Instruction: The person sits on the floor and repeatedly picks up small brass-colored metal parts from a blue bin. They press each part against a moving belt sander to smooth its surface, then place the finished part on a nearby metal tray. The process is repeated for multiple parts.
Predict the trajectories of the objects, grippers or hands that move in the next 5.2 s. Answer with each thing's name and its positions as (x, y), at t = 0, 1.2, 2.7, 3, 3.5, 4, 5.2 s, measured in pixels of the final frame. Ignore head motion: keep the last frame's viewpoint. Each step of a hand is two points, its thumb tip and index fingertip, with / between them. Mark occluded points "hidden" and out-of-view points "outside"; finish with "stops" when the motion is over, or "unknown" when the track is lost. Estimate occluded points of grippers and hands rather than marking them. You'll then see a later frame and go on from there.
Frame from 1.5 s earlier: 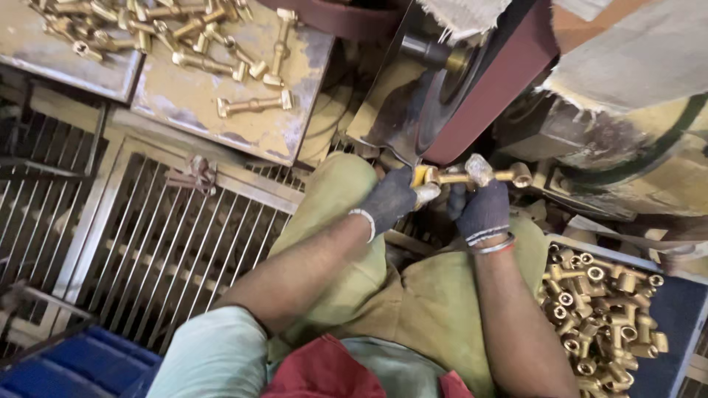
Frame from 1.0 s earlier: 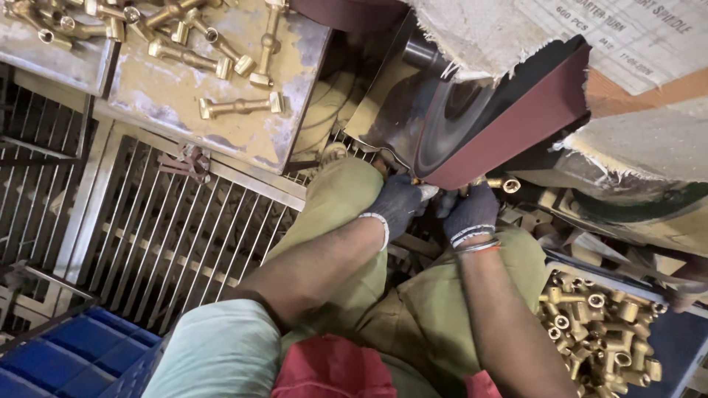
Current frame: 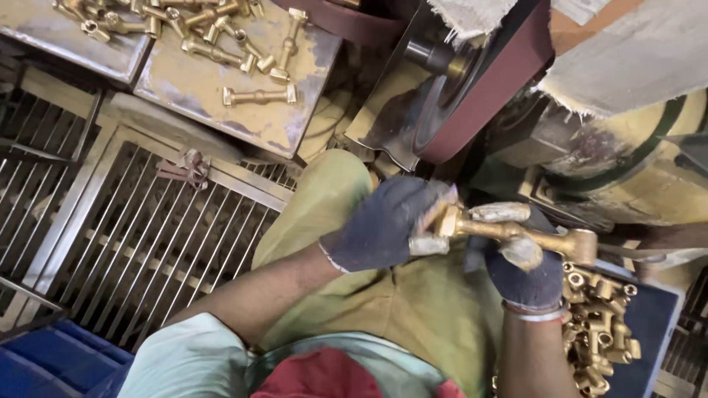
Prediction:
brass pipe fitting: (511, 233) (465, 170) (448, 249) (437, 197) (409, 186) (423, 186) (416, 189)
left hand: (443, 246)/(448, 196) (430, 171)/(432, 172) (438, 233)/(451, 200) (452, 195)/(457, 166) (423, 166)/(428, 161) (434, 169)/(441, 159) (417, 158)/(420, 160)
right hand: (504, 233)/(489, 216) (475, 153)/(457, 159) (438, 287)/(445, 238) (415, 217)/(411, 204) (391, 199)/(397, 178) (417, 201)/(423, 192) (405, 195)/(405, 191)

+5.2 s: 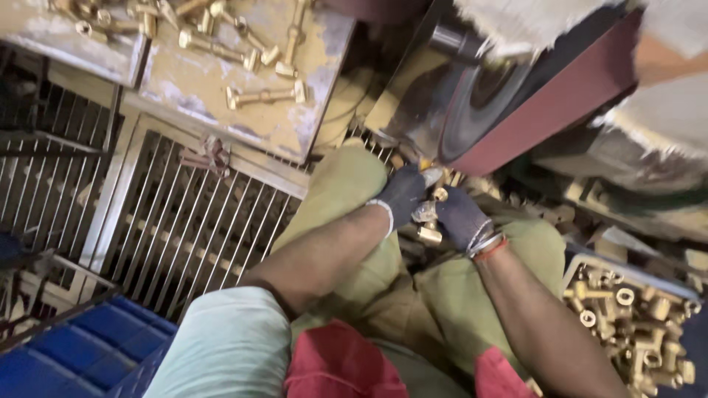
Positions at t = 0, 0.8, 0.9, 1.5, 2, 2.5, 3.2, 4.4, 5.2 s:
brass pipe fitting: (436, 202) (436, 211) (441, 199) (435, 205) (440, 200) (456, 238) (441, 200) stops
left hand: (438, 169)/(440, 171) (443, 183)/(450, 182) (440, 177)/(445, 179) (441, 177)/(444, 173) (436, 171)/(440, 178) (469, 218)/(481, 194) (446, 174)/(449, 176) (440, 170)/(443, 167) (446, 176)/(447, 163)
right hand: (425, 210)/(424, 205) (415, 224)/(416, 197) (424, 208)/(417, 190) (415, 213)/(426, 182) (432, 196)/(423, 196) (439, 277)/(439, 260) (425, 212)/(427, 190) (428, 211)/(427, 191) (424, 215)/(428, 198)

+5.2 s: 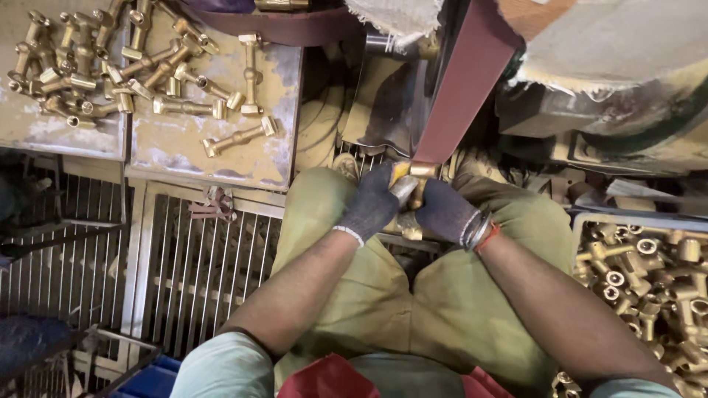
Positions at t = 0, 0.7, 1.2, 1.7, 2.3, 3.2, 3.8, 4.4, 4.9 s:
brass pipe fitting: (416, 199) (409, 202) (409, 192) (427, 269) (495, 230) (447, 162) (458, 240) (458, 196) (447, 166)
left hand: (412, 177)/(412, 164) (410, 181)/(413, 178) (409, 166)/(416, 173) (411, 241)/(429, 212) (447, 235)/(448, 200) (426, 176)/(430, 175) (421, 229)/(421, 194) (433, 204)/(431, 195) (426, 177)/(428, 179)
right hand: (401, 220)/(403, 201) (404, 219)/(406, 207) (406, 195)/(394, 191) (424, 273)/(426, 252) (486, 214)/(471, 205) (467, 157)/(453, 158) (450, 225)/(451, 209) (496, 156)/(464, 175) (466, 153)/(451, 167)

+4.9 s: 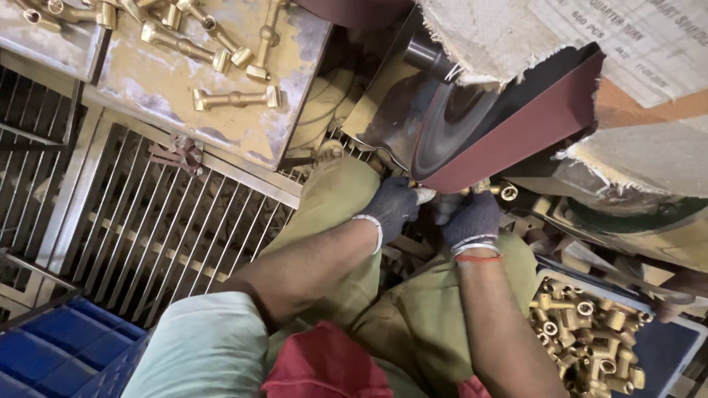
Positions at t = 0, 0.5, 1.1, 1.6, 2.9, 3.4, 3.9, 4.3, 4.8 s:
brass pipe fitting: (470, 189) (467, 197) (481, 368) (317, 113) (203, 14) stops
brass pipe fitting: hidden hidden hidden hidden hidden hidden (412, 263) (450, 197) (421, 192)
left hand: (436, 189)/(436, 191) (431, 183)/(432, 181) (412, 323)/(442, 268) (281, 135)/(285, 130) (310, 143)/(319, 117) (440, 190)/(449, 177) (423, 264)/(429, 230) (464, 193)/(471, 169) (440, 169)/(444, 162)
right hand: (479, 175)/(461, 184) (489, 172)/(458, 174) (501, 312)/(479, 265) (446, 251)/(440, 232) (354, 224)/(357, 207) (343, 241)/(350, 222) (390, 284)/(402, 259) (441, 209)/(440, 186) (417, 200)/(424, 186)

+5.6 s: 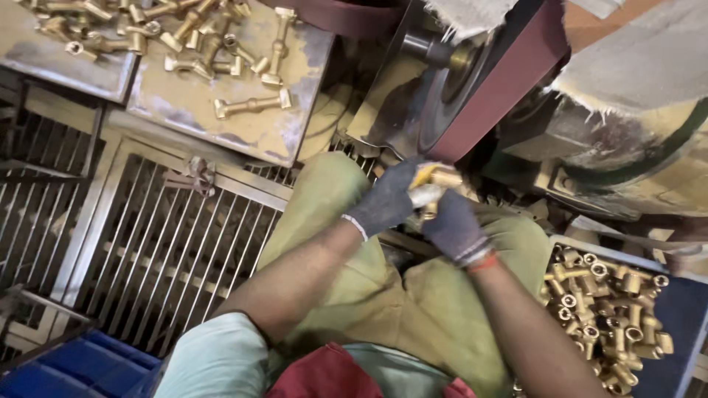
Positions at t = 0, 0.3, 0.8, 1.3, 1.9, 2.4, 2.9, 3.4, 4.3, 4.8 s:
brass pipe fitting: (433, 200) (407, 201) (417, 193) (418, 193) (411, 199) (410, 198) (416, 194) (431, 213) (423, 183) (420, 184)
left hand: (437, 189)/(450, 173) (412, 175)/(419, 169) (409, 164)/(411, 165) (419, 178)/(431, 170) (415, 173)/(420, 175) (413, 170)/(417, 166) (414, 166)/(419, 169) (451, 192)/(458, 171) (421, 159)/(425, 159) (424, 155)/(426, 152)
right hand: (414, 208)/(417, 190) (398, 210)/(392, 189) (401, 199)/(398, 195) (399, 204)/(409, 181) (393, 205)/(390, 187) (388, 208)/(393, 186) (406, 193)/(401, 189) (422, 241)/(413, 223) (411, 190)/(407, 172) (408, 192)/(405, 179)

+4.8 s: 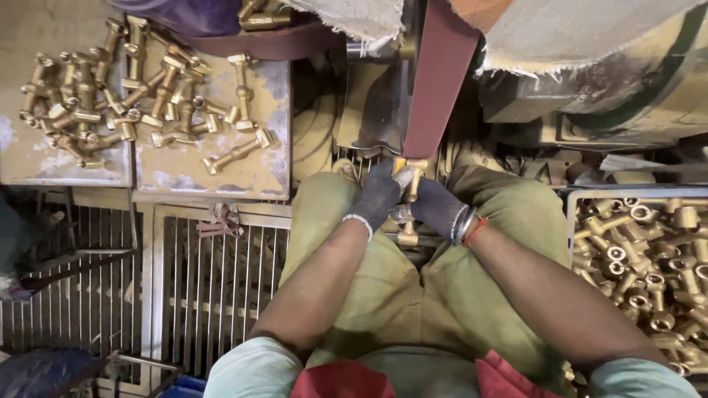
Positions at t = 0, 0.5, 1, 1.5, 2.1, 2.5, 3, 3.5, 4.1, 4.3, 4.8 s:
brass pipe fitting: (412, 201) (417, 210) (417, 201) (407, 214) (405, 214) (410, 210) (425, 254) (509, 268) (462, 160) (464, 165) (460, 188)
left hand: (410, 170)/(412, 165) (413, 179)/(416, 172) (414, 182)/(409, 170) (402, 188)/(408, 179) (406, 189)/(406, 184) (400, 186)/(405, 189) (408, 258)/(426, 231) (445, 285)/(441, 235) (426, 177)/(430, 176) (425, 177)/(430, 171) (428, 190)/(432, 187)
right hand: (399, 214)/(395, 200) (404, 220)/(402, 202) (414, 218)/(402, 202) (396, 240)/(387, 220) (388, 237)/(384, 209) (396, 236)/(392, 224) (412, 283)/(403, 259) (515, 290)/(481, 253) (455, 150)/(448, 162) (459, 150)/(449, 159) (459, 170)/(452, 170)

